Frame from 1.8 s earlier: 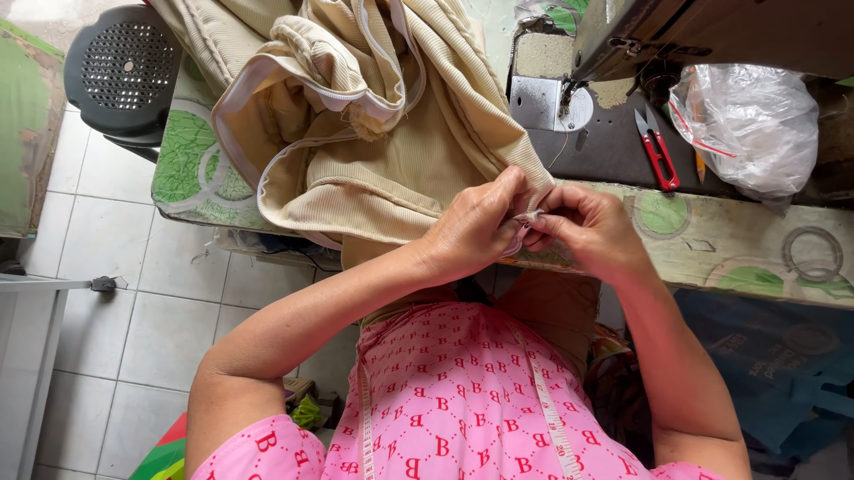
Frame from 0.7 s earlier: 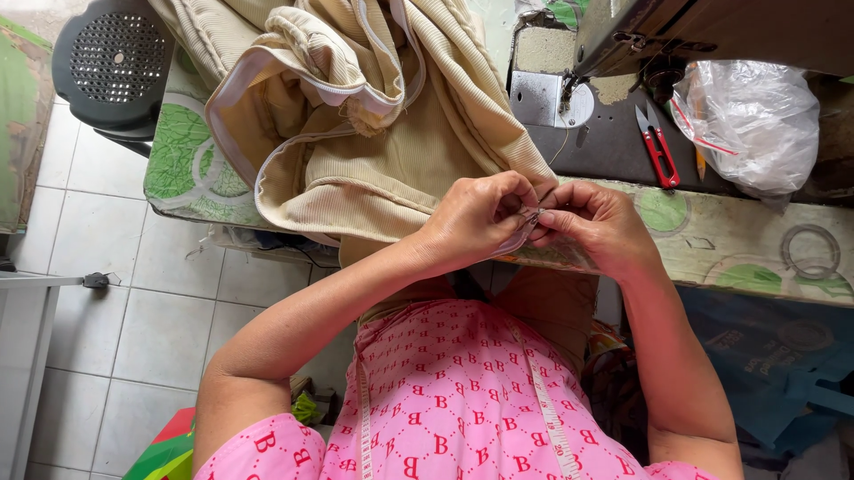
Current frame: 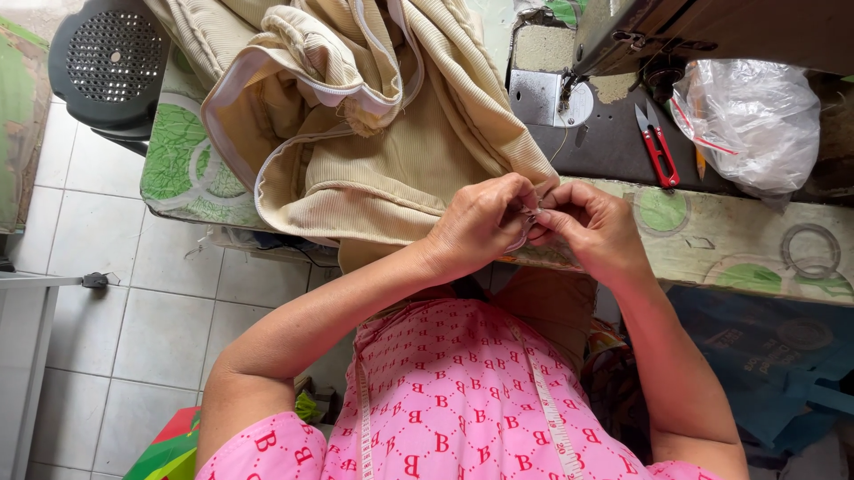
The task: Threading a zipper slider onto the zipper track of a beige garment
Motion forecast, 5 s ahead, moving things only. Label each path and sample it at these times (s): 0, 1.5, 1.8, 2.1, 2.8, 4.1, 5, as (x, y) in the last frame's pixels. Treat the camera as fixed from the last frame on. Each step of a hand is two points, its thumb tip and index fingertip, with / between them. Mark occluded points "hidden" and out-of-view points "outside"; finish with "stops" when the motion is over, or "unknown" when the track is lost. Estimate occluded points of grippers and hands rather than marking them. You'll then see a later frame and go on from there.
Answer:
left hand: (528, 219)/(531, 205) (523, 222)/(526, 212) (521, 221)/(525, 214) (523, 222)/(526, 212) (522, 223)/(522, 213) (524, 232)/(527, 226) (531, 225)/(535, 210)

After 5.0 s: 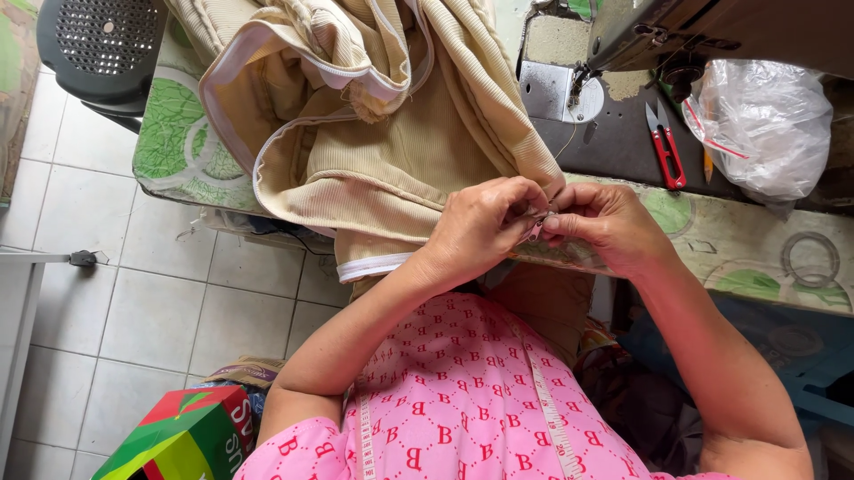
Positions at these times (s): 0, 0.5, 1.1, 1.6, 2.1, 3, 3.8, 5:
beige corduroy garment: (371, 120) (371, 120) (373, 121) (371, 119) (372, 119) (377, 99) (380, 95) (373, 101)
small metal zipper slider: (539, 224) (537, 224) (534, 224) (539, 218) (538, 206) (561, 176) (555, 176) (553, 174)
left hand: (534, 222)/(539, 206) (534, 223)/(538, 207) (533, 219)/(540, 209) (532, 222)/(538, 210) (534, 204)/(548, 186) (551, 181)/(562, 165) (546, 174)/(563, 152) (548, 168)/(548, 162)
right hand: (538, 224)/(543, 217) (538, 223)/(542, 216) (537, 223)/(544, 217) (530, 225)/(538, 217) (542, 204)/(549, 200) (562, 172)/(565, 173) stops

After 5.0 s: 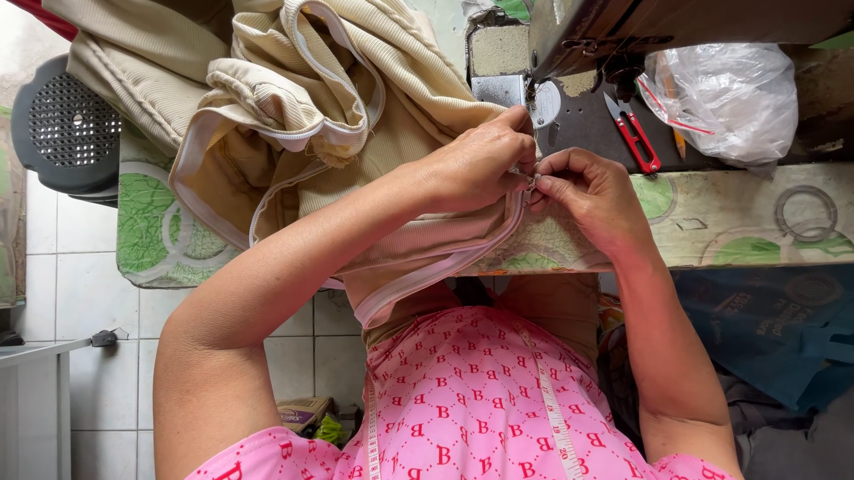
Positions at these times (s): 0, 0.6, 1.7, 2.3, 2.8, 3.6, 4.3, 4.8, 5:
small metal zipper slider: (530, 185) (531, 186) (537, 185) (539, 186) (544, 183) (547, 170) stops
left hand: (523, 182)/(522, 176) (520, 183)/(523, 180) (526, 188)/(524, 177) (529, 192)/(519, 177) (534, 180)/(525, 171) (538, 181)/(527, 174) (539, 172)/(531, 162) (551, 160)/(533, 163) (549, 155)/(541, 155)
right hand: (537, 182)/(535, 180) (534, 184)/(537, 181) (539, 185)/(540, 184) (539, 185)/(542, 180) (545, 177)/(548, 175) (550, 176)/(549, 163) (551, 172)/(556, 146) stops

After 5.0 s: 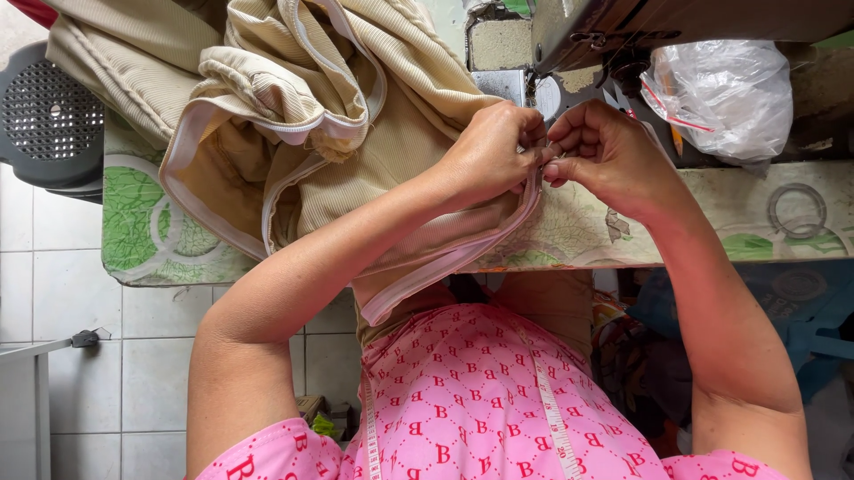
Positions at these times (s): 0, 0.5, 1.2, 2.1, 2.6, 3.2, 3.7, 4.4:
small metal zipper slider: (547, 160) (545, 163) (539, 177) (538, 170) (538, 174) (538, 174) (533, 177) (532, 185)
left hand: (546, 151)/(539, 152) (546, 153)/(535, 152) (546, 148)/(534, 149) (545, 151)/(529, 145) (542, 153)/(527, 147) (536, 161)/(529, 154) (539, 159)/(525, 151) (542, 169)/(531, 159)
right hand: (544, 169)/(550, 139) (544, 169)/(557, 138) (533, 187)/(537, 168) (551, 165)/(544, 167) (542, 174)/(548, 170) (546, 171)/(550, 172) (538, 177)/(541, 181) (541, 181)/(546, 182)

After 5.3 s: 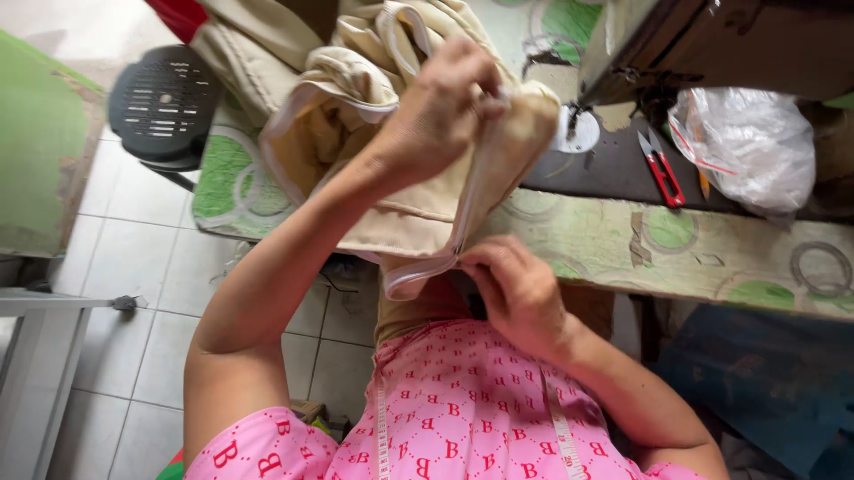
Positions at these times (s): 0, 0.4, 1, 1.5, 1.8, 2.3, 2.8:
beige corduroy garment: (394, 133) (360, 87) (300, 47) outside (272, 7) (246, 54) (159, 92)
right hand: (472, 265)/(467, 258) (355, 255)/(381, 194) outside (470, 50)/(465, 49) (367, 156)/(367, 94) outside (145, 130)/(133, 130)

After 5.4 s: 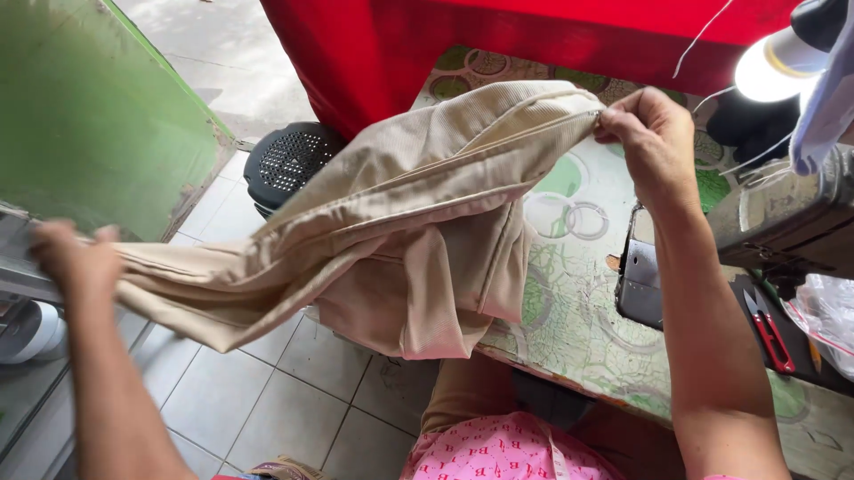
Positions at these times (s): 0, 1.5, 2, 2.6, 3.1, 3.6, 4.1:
beige corduroy garment: (400, 227) (409, 211) (415, 243) (414, 252) (418, 246) (418, 240) (515, 223)
left hand: (104, 228)/(67, 218) (362, 82)/(368, 94) (475, 155)/(466, 140) (471, 171)/(459, 176) (375, 176)/(374, 170) (317, 197)/(331, 195) (538, 68)/(528, 62)
right hand: (600, 115)/(604, 119) (507, 91)/(498, 88) (508, 141)/(505, 118) (506, 173)/(508, 141) (524, 162)/(524, 130) (573, 154)/(571, 134) (720, 320)/(716, 290)

